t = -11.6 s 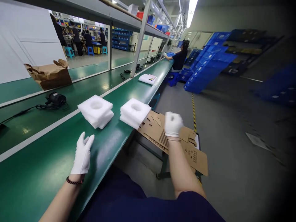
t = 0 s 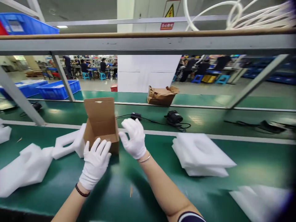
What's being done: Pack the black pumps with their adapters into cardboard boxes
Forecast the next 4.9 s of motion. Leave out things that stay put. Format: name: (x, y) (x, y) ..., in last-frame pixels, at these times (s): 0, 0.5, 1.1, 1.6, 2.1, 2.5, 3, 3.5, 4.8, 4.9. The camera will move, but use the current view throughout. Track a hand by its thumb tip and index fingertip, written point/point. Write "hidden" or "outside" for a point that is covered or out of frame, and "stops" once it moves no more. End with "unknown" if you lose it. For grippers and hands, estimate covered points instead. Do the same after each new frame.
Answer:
brown cardboard box: (102, 131) (93, 125) stops
black pump: (174, 117) (163, 111) (155, 106) (123, 167) (113, 186) (117, 178) (112, 175) (103, 177) (98, 174) (98, 173)
black power adapter with cable: (136, 116) (136, 116) (136, 116) (136, 116) (132, 130) (142, 158) stops
white foam insert with round hole: (203, 149) (203, 149) (203, 149) (203, 149) (203, 149) (200, 149) (151, 141) (121, 183) (116, 163) (116, 163)
thick white foam end cap: (81, 140) (81, 140) (81, 140) (81, 140) (81, 140) (81, 140) (81, 140) (81, 140) (61, 154) (66, 168)
left hand: (105, 154)/(108, 146) (93, 140)/(98, 132) (110, 135)/(106, 122) (119, 184)/(124, 159) (101, 204)/(109, 180) (105, 194)/(114, 167) (95, 180)/(108, 163) (103, 181)/(101, 175) (64, 161)/(54, 154) (62, 179)/(50, 170)

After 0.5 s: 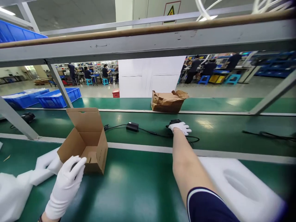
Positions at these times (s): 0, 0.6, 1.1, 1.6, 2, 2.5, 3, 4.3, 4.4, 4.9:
black pump: (172, 128) (160, 118) outside outside outside outside outside outside outside outside
black power adapter with cable: (132, 126) (132, 126) (132, 126) (132, 150) (146, 192) stops
white foam insert with round hole: (240, 185) (240, 185) (240, 185) (240, 185) (233, 187) (158, 174) outside (107, 210) stops
thick white foam end cap: (56, 163) (56, 163) (56, 163) (56, 163) (56, 163) (56, 163) (56, 163) (38, 187) (40, 211) outside
left hand: (81, 166)/(86, 158) (98, 168)/(94, 148) outside/(118, 206) outside outside/(102, 221) outside/(91, 217) outside (40, 200)/(30, 187) outside/(18, 214) outside

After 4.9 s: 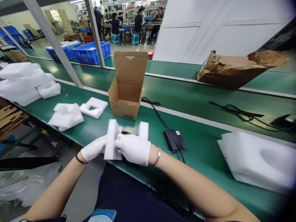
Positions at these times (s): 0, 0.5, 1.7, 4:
black pump: (125, 138) (131, 151) (132, 147) (127, 98)
white foam insert with round hole: (143, 133) (143, 133) (146, 140) (137, 96)
thick white foam end cap: (112, 140) (117, 145) (115, 151) (118, 95)
left hand: (114, 140)/(120, 137) (112, 135)/(113, 133) (144, 138)/(141, 131) (112, 92)/(116, 95)
right hand: (121, 151)/(123, 151) (146, 147)/(150, 145) (118, 158)/(129, 150) (135, 97)/(133, 96)

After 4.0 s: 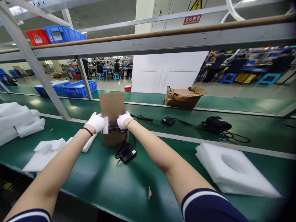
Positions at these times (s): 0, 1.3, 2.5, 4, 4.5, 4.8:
brown cardboard box: (114, 126) (113, 125) (120, 135) (123, 141) (123, 138) (122, 136)
black pump: (114, 127) hidden hidden (124, 139) stops
black power adapter with cable: (127, 153) (142, 132) hidden hidden hidden hidden
white foam insert with round hole: (122, 123) hidden hidden hidden hidden (132, 127)
thick white foam end cap: (105, 125) (106, 123) (114, 142) stops
left hand: (100, 123)/(104, 125) (125, 149)/(125, 125) (138, 153)/(127, 145) (119, 135)/(126, 130) (125, 130)/(126, 130) (116, 126)/(116, 117)
right hand: (121, 125)/(119, 124) (141, 132)/(139, 124) unknown

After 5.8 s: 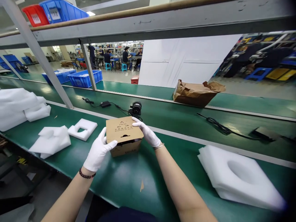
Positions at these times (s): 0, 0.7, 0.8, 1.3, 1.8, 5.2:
brown cardboard box: (124, 136) (123, 137) (123, 136) (121, 137) (121, 135) (101, 108)
left hand: (115, 140)/(107, 126) (115, 149)/(114, 141) (113, 147)/(114, 139) (118, 150)/(115, 144) (123, 150)/(114, 145) (117, 147)/(117, 151)
right hand: (141, 129)/(132, 126) (133, 147)/(132, 137) (132, 146)/(132, 136) (126, 146)/(130, 146) (125, 149)/(123, 146) (166, 154)/(156, 165)

